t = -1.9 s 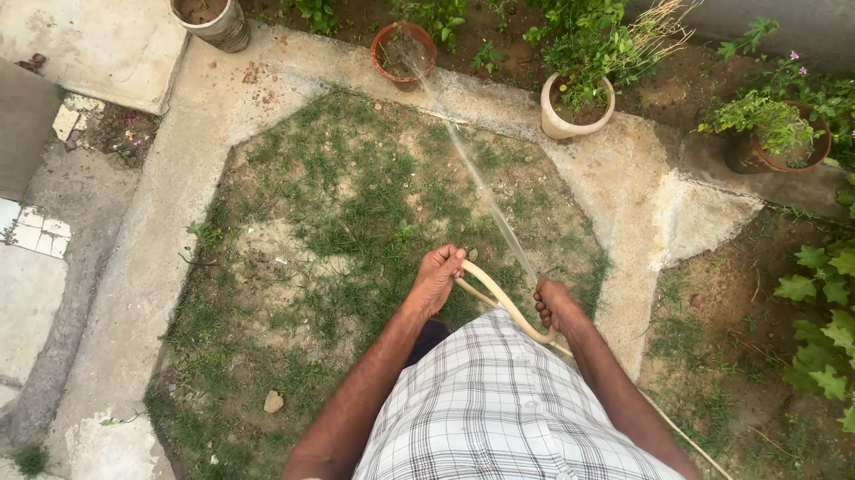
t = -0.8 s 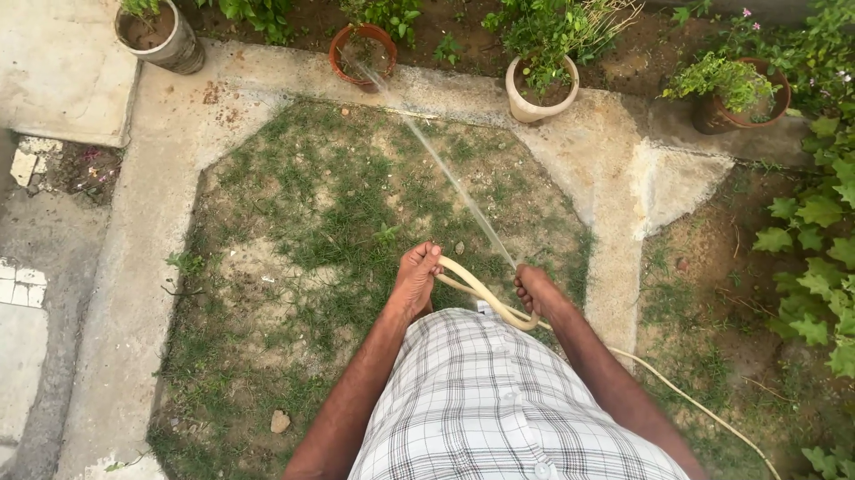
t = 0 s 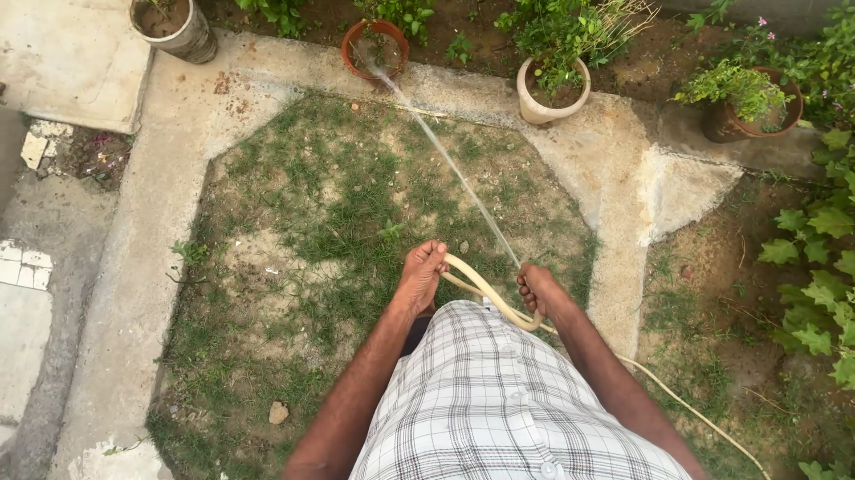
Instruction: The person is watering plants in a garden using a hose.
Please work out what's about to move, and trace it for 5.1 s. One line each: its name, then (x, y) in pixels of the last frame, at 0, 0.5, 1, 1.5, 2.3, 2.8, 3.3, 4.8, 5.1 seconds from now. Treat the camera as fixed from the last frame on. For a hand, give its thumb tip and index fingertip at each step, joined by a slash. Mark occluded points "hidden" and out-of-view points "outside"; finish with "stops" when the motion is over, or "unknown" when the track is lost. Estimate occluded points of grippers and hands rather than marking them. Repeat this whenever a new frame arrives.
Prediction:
right hand: (523, 273)/(522, 282) (525, 275)/(525, 284) (521, 277)/(522, 285) (547, 282)/(546, 289) stops

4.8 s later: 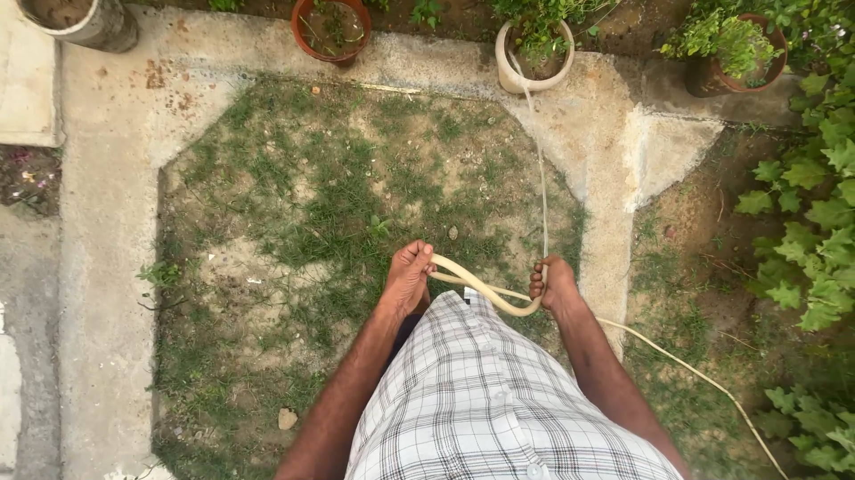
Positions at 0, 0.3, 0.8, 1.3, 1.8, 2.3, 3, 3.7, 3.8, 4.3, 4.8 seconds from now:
cream garden hose: (486, 291) (483, 290) (483, 293) (453, 309) (472, 302) (479, 291) (438, 314) (378, 342) (374, 345) (366, 348) (342, 331)
left hand: (429, 246)/(427, 257) (422, 247)/(421, 255) (417, 257)/(414, 265) (395, 273)/(396, 274) (411, 256)/(411, 277) (434, 249)/(434, 254) (364, 301)/(364, 310) (279, 358)/(286, 364) (276, 361)/(284, 365) (264, 373)/(277, 373) (204, 378)/(227, 375)
right hand: (543, 259)/(541, 267) (540, 258)/(536, 264) (536, 249)/(534, 258) (513, 258)/(497, 266) (540, 262)/(533, 272) (542, 253)/(535, 263) (479, 244)/(478, 257) (425, 258)/(427, 268) (425, 265)/(424, 275) (430, 269)/(426, 281) (411, 250)/(409, 260)

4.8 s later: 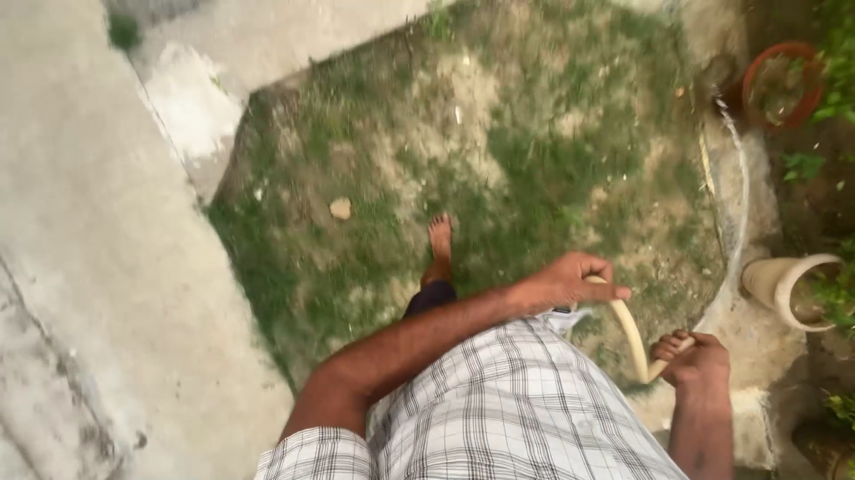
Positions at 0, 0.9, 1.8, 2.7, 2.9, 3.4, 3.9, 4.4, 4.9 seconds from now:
cream garden hose: (635, 339) (633, 150) (569, 9) outside outside outside outside outside outside
left hand: (622, 296)/(601, 299) (680, 2)/(647, 25) outside outside outside outside outside outside outside
right hand: (688, 324)/(678, 328) (655, 208)/(642, 207) (653, 38)/(643, 38) outside outside outside (547, 1)/outside (532, 18)/(525, 18) (543, 6)/outside

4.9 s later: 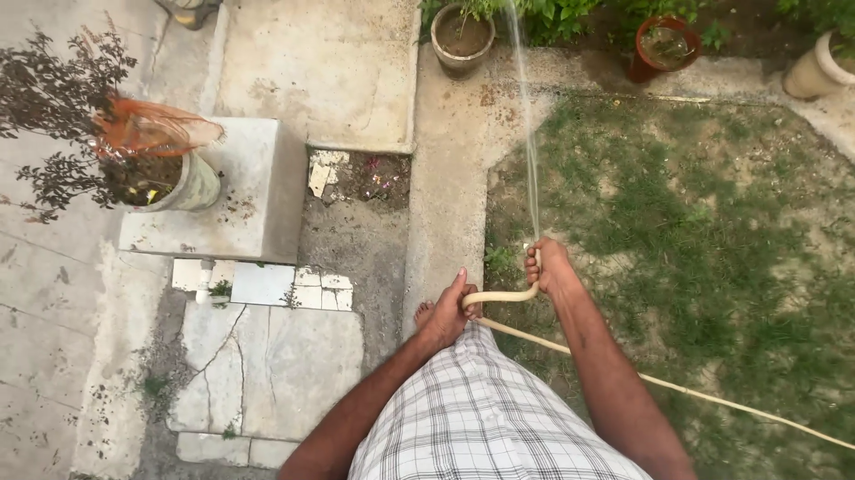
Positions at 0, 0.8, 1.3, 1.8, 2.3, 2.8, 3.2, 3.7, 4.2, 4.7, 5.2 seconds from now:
cream garden hose: (502, 296) (496, 304) (493, 309) (492, 306) (495, 301) (494, 298) (493, 288) (485, 266) (487, 236) (486, 238) (485, 253)
left hand: (459, 269)/(466, 303) (458, 273)/(464, 310) (455, 277)/(461, 314) (455, 273)/(464, 309) (457, 266)/(464, 303) (456, 260)/(463, 299) (455, 251)/(464, 288) (445, 224)/(451, 263) (443, 200)/(451, 236) (444, 197)/(454, 231) (448, 207)/(453, 242)
right hand: (537, 246)/(533, 252) (523, 266)/(523, 272) (517, 275)/(518, 282) (525, 274)/(525, 281) (529, 264)/(528, 272) (521, 265)/(521, 273) (529, 256)/(528, 263) (523, 227)/(523, 234) (525, 196)/(525, 204) (517, 212)/(514, 219) (518, 228)/(518, 234)

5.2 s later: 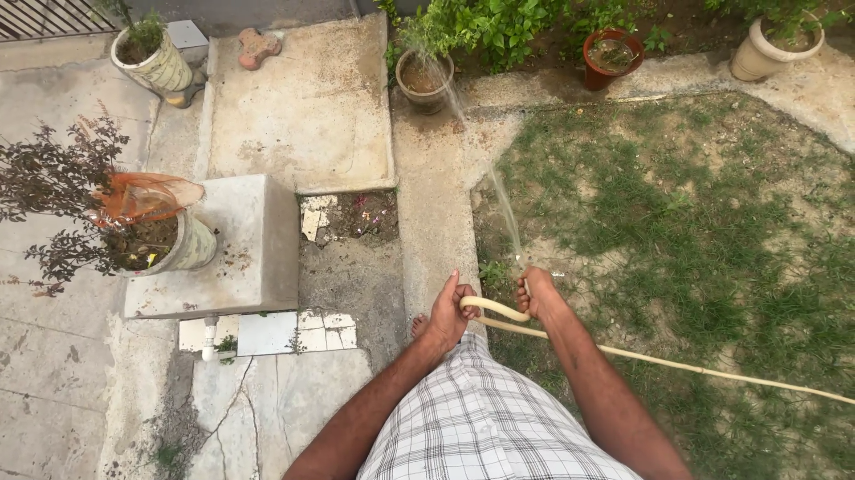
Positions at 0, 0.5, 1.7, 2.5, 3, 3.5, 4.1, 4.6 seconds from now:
cream garden hose: (496, 307) (499, 312) (500, 317) (484, 303) (471, 290) (468, 287) (478, 286) (491, 290)
left hand: (453, 271)/(464, 304) (458, 278)/(468, 310) (458, 282)/(468, 316) (440, 274)/(449, 307) (429, 267)/(437, 297) (426, 266)/(435, 296) (436, 260)/(442, 291) (450, 264)/(460, 292)
right hand: (522, 275)/(523, 282) (536, 279)/(534, 286) (525, 285)/(527, 292) (507, 255)/(506, 262) (494, 237)/(493, 244) (491, 233)/(490, 239) (499, 242)/(498, 248) (505, 250)/(505, 257)

